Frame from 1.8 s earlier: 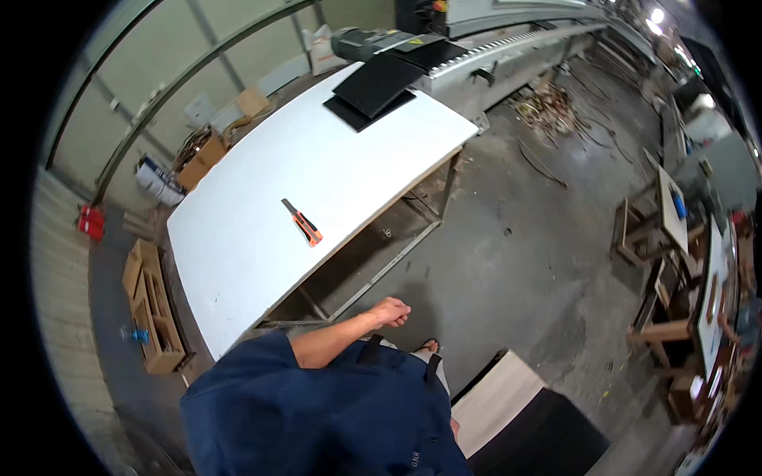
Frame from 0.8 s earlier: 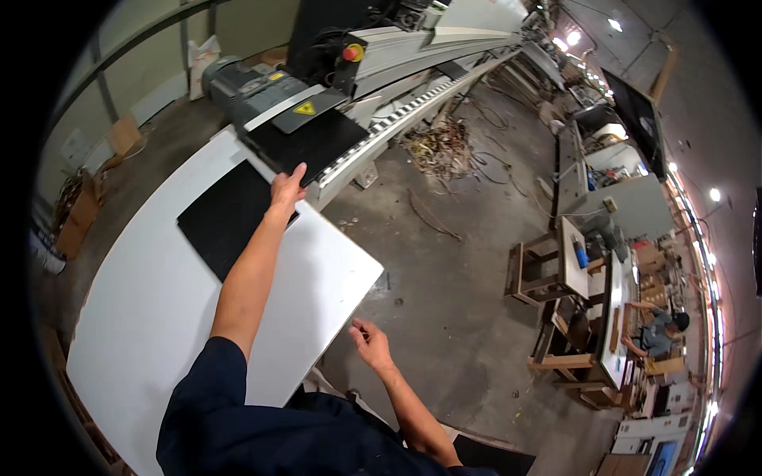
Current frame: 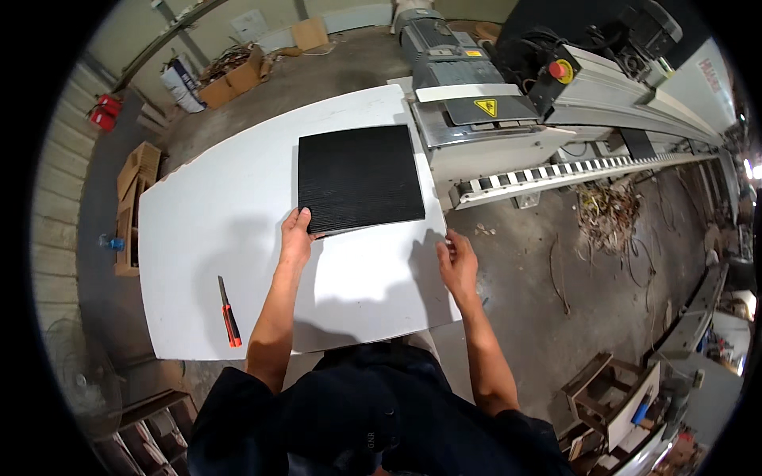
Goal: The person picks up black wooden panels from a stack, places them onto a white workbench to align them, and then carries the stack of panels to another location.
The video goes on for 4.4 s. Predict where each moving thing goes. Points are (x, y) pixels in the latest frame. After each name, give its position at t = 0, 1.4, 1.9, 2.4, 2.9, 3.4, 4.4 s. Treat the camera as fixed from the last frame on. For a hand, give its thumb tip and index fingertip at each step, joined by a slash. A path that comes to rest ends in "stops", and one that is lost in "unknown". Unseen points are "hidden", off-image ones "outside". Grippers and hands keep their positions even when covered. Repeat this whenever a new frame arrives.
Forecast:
stack of black wooden panels: hidden (372, 213) (368, 214) (365, 216) (367, 217) (316, 207) (365, 208)
black wooden panel: (638, 144) (638, 144) (638, 144) (638, 144) (480, 151) (346, 243) hidden
left hand: (307, 208)/(316, 205) (320, 266)/(314, 231) (323, 268)/(315, 237) (328, 272)/(316, 238) (372, 255)/(364, 231) (342, 230)/(344, 223) (320, 226)/(314, 220)
right hand: (443, 245)/(450, 233) (413, 263)/(427, 231) (416, 265)/(429, 235) (415, 262)/(436, 229) (455, 178)/(448, 184) (372, 275)/(369, 280) (418, 233)/(425, 227)

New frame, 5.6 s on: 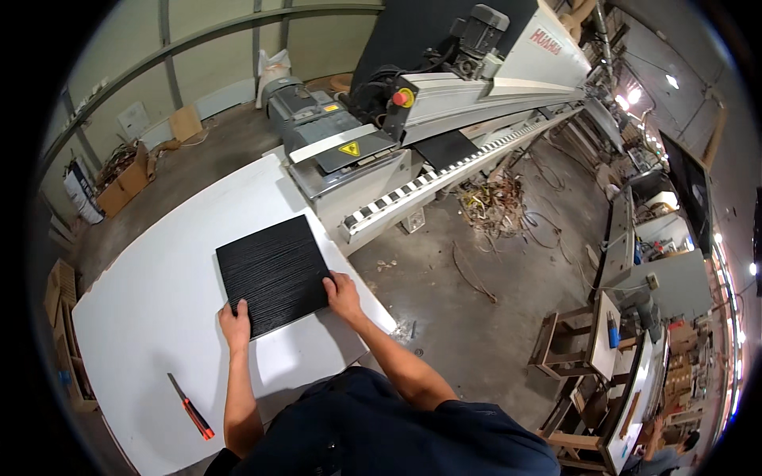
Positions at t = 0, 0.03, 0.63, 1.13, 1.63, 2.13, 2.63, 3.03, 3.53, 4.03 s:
stack of black wooden panels: (274, 275) (273, 274) (271, 275) (271, 276) (277, 274) (281, 270) (266, 277) (290, 259) (283, 257) (280, 258)
black wooden panel: (446, 149) (446, 149) (446, 149) (446, 149) (356, 180) (348, 186) hidden hidden hidden hidden
left hand: (240, 303)/(234, 301) (241, 303)/(235, 300) (238, 303)/(232, 301) (235, 305)/(228, 306) (244, 301)/(238, 301) (250, 298)/(244, 301) (256, 292)/(243, 297) (263, 280)/(245, 279) (257, 276)/(241, 276) (259, 273)/(240, 275)
right hand: (326, 279)/(329, 272) (327, 279)/(330, 272) (323, 279)/(329, 271) (336, 244)/(334, 253) (357, 212)/(347, 226) (336, 226)/(338, 234) (306, 288)/(303, 284) (315, 258)/(319, 260) (280, 297)/(285, 301) (280, 299)/(284, 303)

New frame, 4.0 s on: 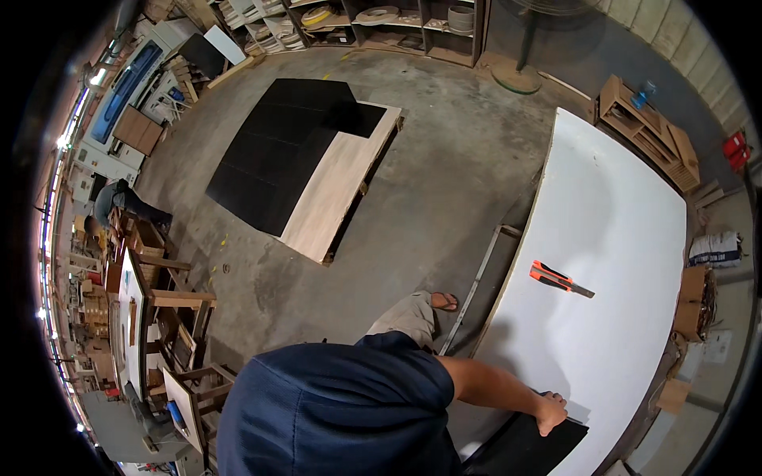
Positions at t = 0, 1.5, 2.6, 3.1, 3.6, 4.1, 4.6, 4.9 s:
stack of black wooden panels: (526, 450) (525, 440) (534, 433) (515, 443) (506, 431) (442, 406) (462, 443) (499, 464)
left hand: (540, 436)/(556, 416) (543, 423)/(553, 405) (553, 435)/(547, 412) (539, 429)/(542, 417) (538, 421)/(541, 408) (477, 407)/(493, 398) (494, 434)/(516, 442) (527, 414)/(558, 430)
right hand: (513, 423)/(507, 412) (496, 473)/(490, 467) (503, 464)/(499, 458) (487, 472)/(475, 475) (484, 455)/(467, 452) (392, 433)/(386, 411) (409, 450)/(405, 450) (445, 463)/(447, 470)

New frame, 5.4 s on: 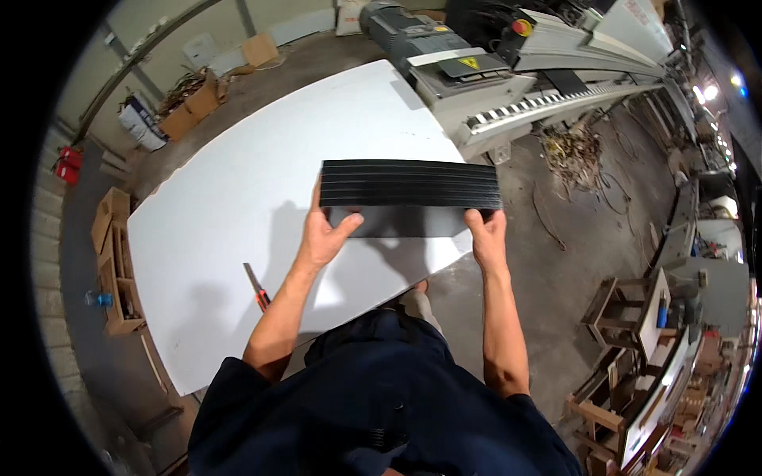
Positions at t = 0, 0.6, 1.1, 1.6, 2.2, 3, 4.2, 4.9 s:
stack of black wooden panels: (410, 196) (408, 197) (403, 200) (458, 270) (387, 472) outside outside outside
left hand: (361, 221)/(332, 169) (362, 216)/(326, 168) (345, 230)/(334, 220) (364, 253)/(368, 213) (414, 457)/(419, 443) outside/(358, 472) outside/(359, 462) outside/(360, 472)
right hand: (465, 211)/(481, 184) (472, 211)/(477, 195) (456, 222)/(462, 201) (464, 309)/(497, 279) outside/(374, 474) outside outside outside

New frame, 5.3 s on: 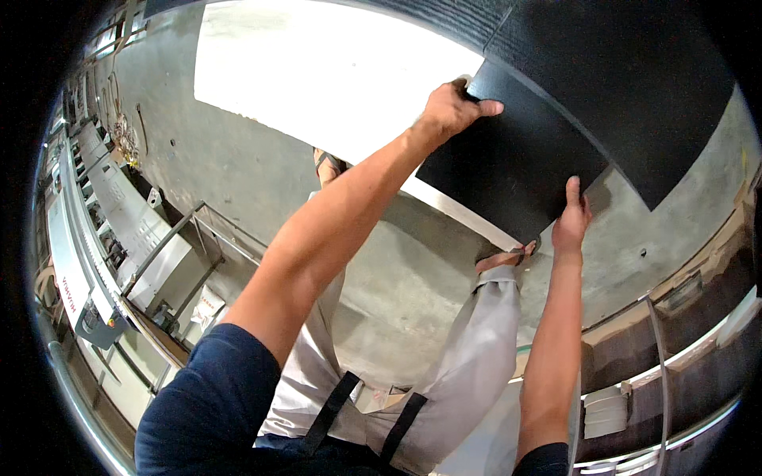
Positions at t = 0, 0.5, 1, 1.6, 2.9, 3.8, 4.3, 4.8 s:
stack of black wooden panels: (512, 155) (506, 150) (506, 174) stops
left hand: (505, 112)/(469, 86) (426, 165)/(438, 167) (416, 182)/(415, 187) (314, 297)/(325, 297) (246, 378)/(250, 385) (161, 316)/(168, 322) (155, 316)/(163, 323) (142, 316)/(144, 312)
right hand: (575, 180)/(574, 184) (547, 235)/(516, 225) (544, 254)/(517, 246) (529, 282)/(525, 284) (175, 226)/(169, 230) (116, 269)/(118, 266) (132, 300)/(136, 298) (140, 310)/(142, 308)

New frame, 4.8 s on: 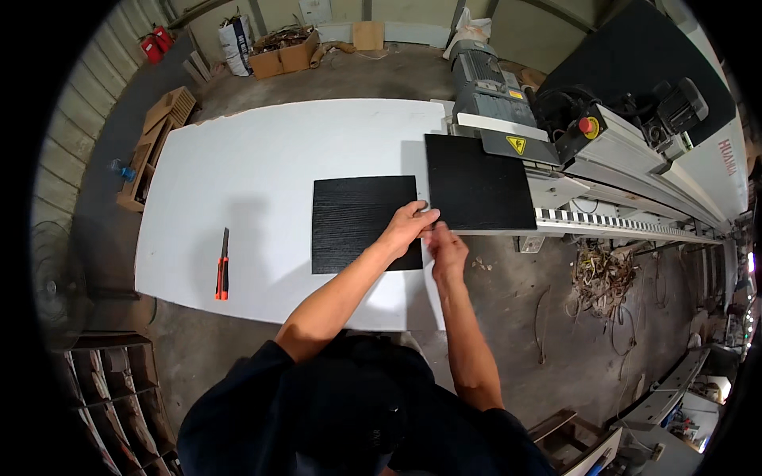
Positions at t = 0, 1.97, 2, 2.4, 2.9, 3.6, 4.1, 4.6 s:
black wooden panel: (479, 183) (374, 221) stops
black smartphone: hidden hidden hidden (226, 311) (223, 288) (276, 381) hidden hidden
left hand: (433, 214)/(435, 213) (316, 371)/(321, 361) (312, 373)/(316, 363) (212, 335)/(220, 321) (211, 321)/(216, 301) (271, 390)/(275, 379) (305, 379)/(309, 366) (295, 344)/(298, 336)
right hand: (441, 223)/(434, 232) (436, 274)/(435, 275) (437, 273)/(435, 275) (438, 272)/(437, 274) (436, 275)/(434, 276) (436, 274)/(435, 273) (434, 276)/(433, 275) (428, 277)/(429, 276)

